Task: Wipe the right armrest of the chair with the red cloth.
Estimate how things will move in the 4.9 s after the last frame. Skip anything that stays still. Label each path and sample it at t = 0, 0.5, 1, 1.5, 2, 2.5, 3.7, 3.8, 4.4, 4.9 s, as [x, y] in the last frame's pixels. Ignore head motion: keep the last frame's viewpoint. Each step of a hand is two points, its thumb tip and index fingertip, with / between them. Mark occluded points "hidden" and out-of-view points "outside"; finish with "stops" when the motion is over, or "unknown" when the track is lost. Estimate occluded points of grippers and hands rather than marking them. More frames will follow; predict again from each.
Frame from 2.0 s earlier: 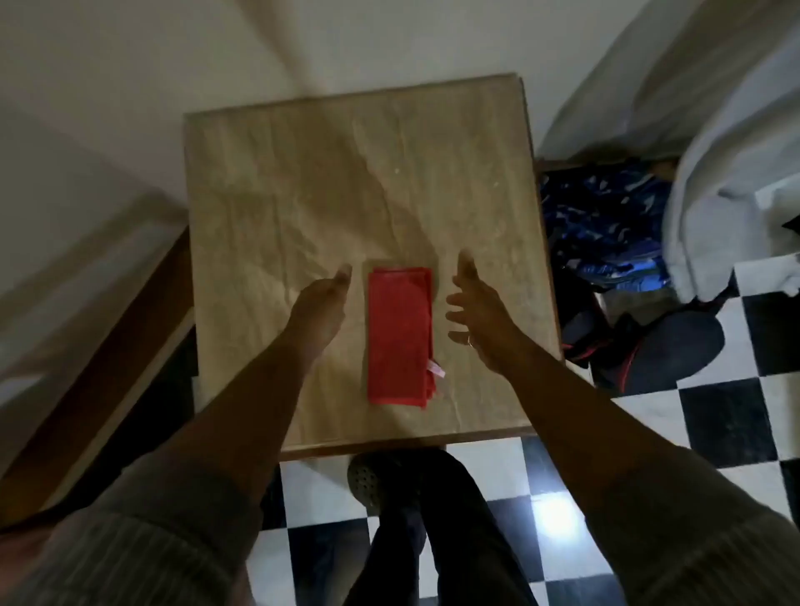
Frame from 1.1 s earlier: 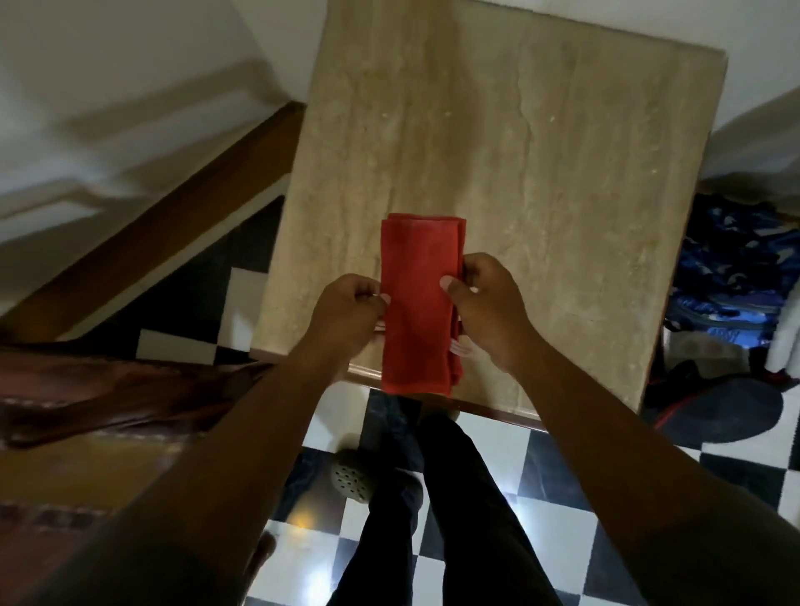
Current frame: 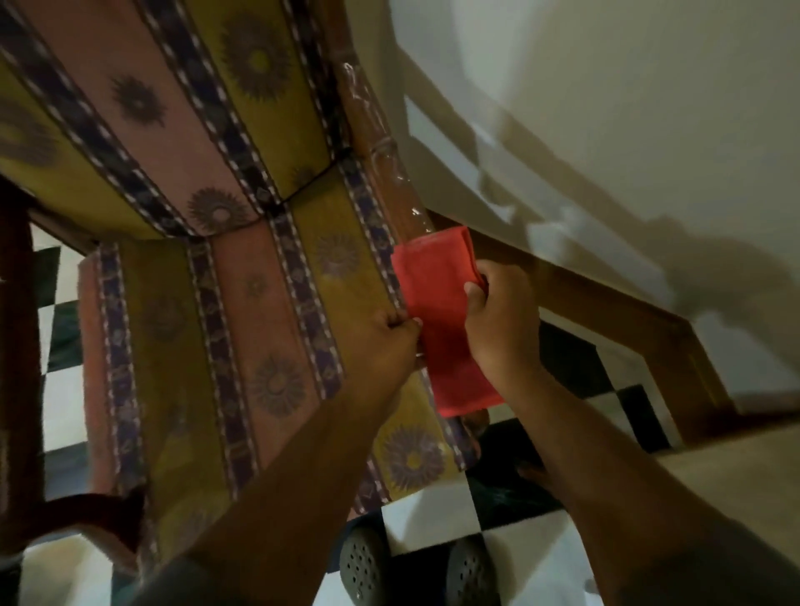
folded red cloth: [446, 321] [445, 319] [432, 299] [424, 279] [410, 250] [398, 221] [365, 131] [359, 111] [353, 103] [354, 106]
left hand: [414, 321]/[418, 325] [395, 343]/[370, 298] [391, 338]/[367, 293] [391, 339]/[364, 293] [389, 337]/[352, 292] [358, 280]/[344, 226] [359, 282]/[348, 236] stops
right hand: [470, 277]/[471, 265] [414, 330]/[427, 272] [421, 283]/[443, 229] [405, 270]/[405, 220] [393, 250]/[389, 206] [384, 229]/[379, 187] [348, 138]/[339, 98] [332, 112]/[330, 75] [334, 100]/[336, 65] [327, 107]/[328, 69]

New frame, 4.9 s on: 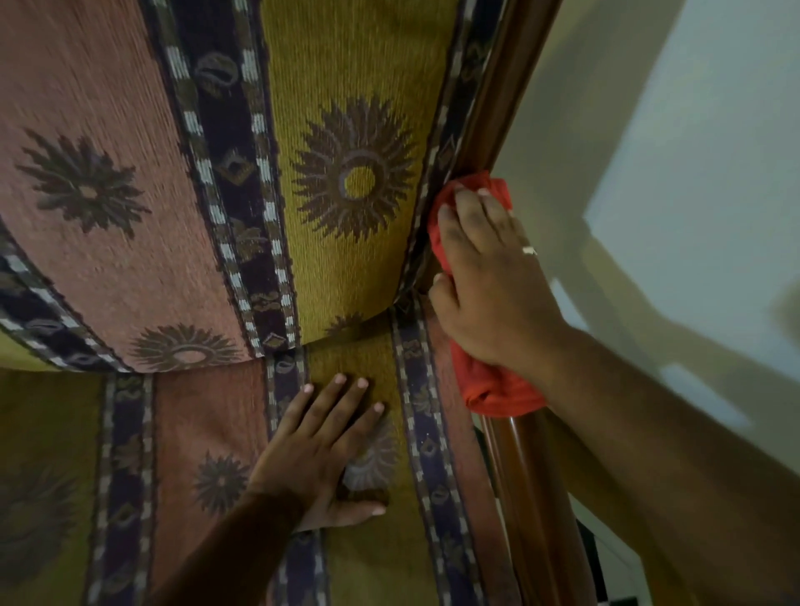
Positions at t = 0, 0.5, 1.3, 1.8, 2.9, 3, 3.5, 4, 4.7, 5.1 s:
folded red cloth: [486, 295] [483, 303] [483, 279] [493, 316] [514, 386] [507, 363] [508, 357] [520, 429] [535, 479] [527, 454]
left hand: [386, 509]/[375, 405] [384, 502]/[357, 397] [385, 495]/[357, 395] [383, 496]/[356, 398] [386, 492]/[352, 392] [386, 493]/[353, 393] [385, 495]/[353, 396] [386, 491]/[355, 391] stops
right hand: [436, 271]/[447, 206] [445, 279]/[465, 209] [435, 251]/[461, 182] [447, 291]/[468, 216] [469, 344]/[496, 275] [461, 316]/[490, 247] [467, 321]/[486, 250] [470, 411]/[490, 327] [490, 452]/[511, 368] [478, 435]/[496, 345]

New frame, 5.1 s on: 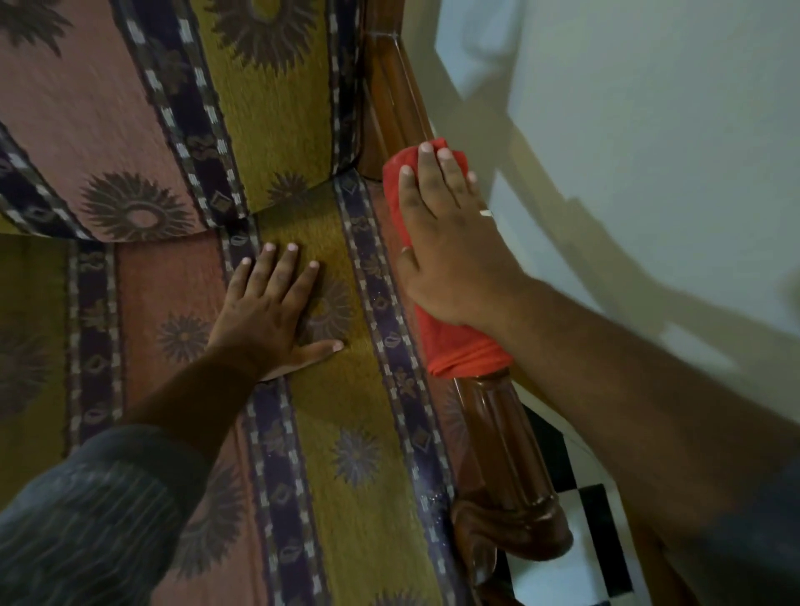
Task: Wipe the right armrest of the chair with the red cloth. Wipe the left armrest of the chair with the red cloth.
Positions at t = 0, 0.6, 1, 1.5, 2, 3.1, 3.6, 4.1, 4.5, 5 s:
folded red cloth: [446, 260] [460, 300] [495, 406] [506, 439] [501, 440] hidden outside outside outside outside
left hand: [340, 341]/[308, 262] [352, 359]/[316, 279] [358, 377]/[320, 294] [356, 379]/[321, 306] [417, 379]/[413, 384] unknown
right hand: [402, 245]/[410, 162] [417, 280]/[425, 207] [458, 385]/[459, 301] [467, 419]/[474, 328] [527, 376]/[513, 371] outside outside outside outside outside

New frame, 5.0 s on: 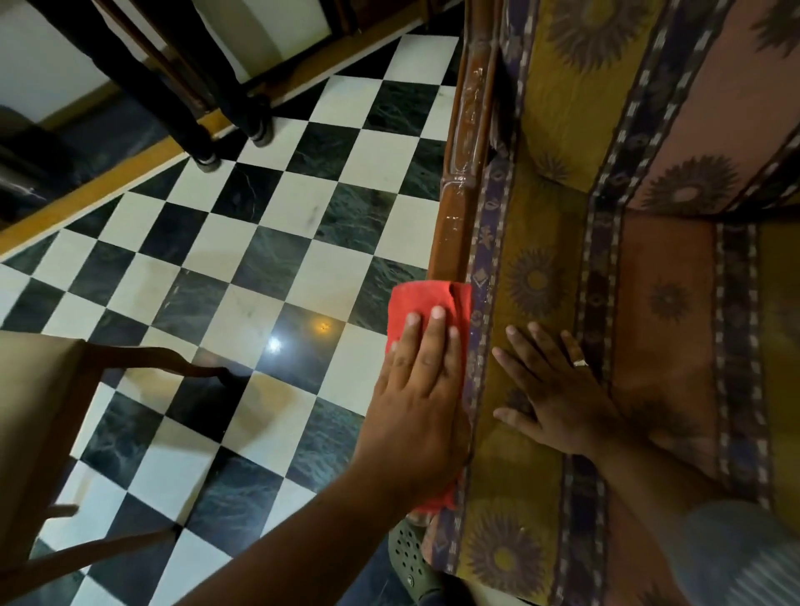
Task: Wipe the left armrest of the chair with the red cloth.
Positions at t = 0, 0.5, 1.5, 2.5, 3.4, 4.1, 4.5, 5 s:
folded red cloth: [425, 392] [446, 314] [457, 228] [461, 207] [470, 119] [475, 120] [474, 131] [472, 147]
left hand: [471, 396]/[450, 324] [487, 289]/[460, 228] [494, 212]/[478, 150] [502, 203]/[500, 134] [511, 109]/[506, 43] [520, 101]/[487, 31] [524, 113]/[484, 42] [517, 159]/[498, 71]
right hand: [497, 412]/[500, 350] [497, 412]/[500, 348] [498, 412]/[508, 340] [517, 307]/[508, 244] stops

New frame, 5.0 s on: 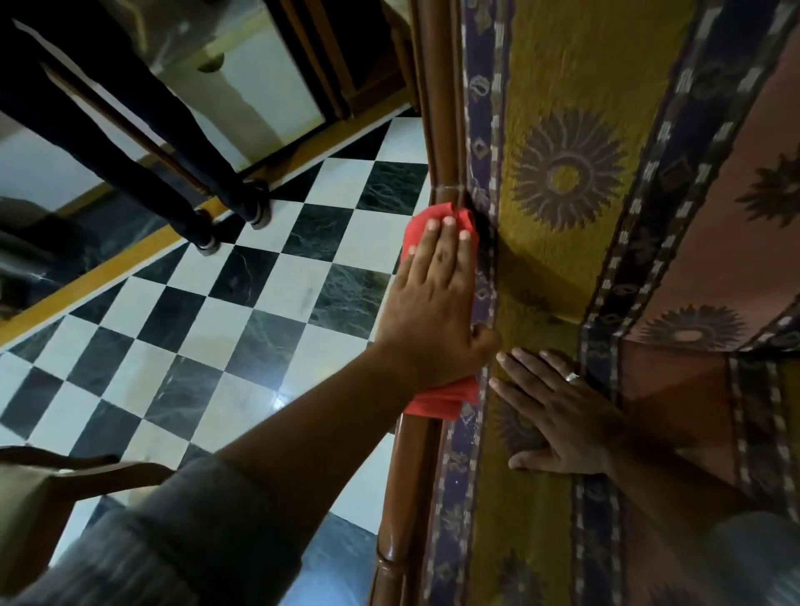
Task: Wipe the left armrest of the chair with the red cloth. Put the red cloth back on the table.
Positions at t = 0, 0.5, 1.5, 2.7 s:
folded red cloth: [440, 310] [437, 324] [387, 605] outside
left hand: [490, 324]/[463, 230] [507, 337]/[461, 241] outside/[420, 501] outside
right hand: [507, 462]/[494, 376] [504, 461]/[512, 385] [504, 473]/[521, 409] outside

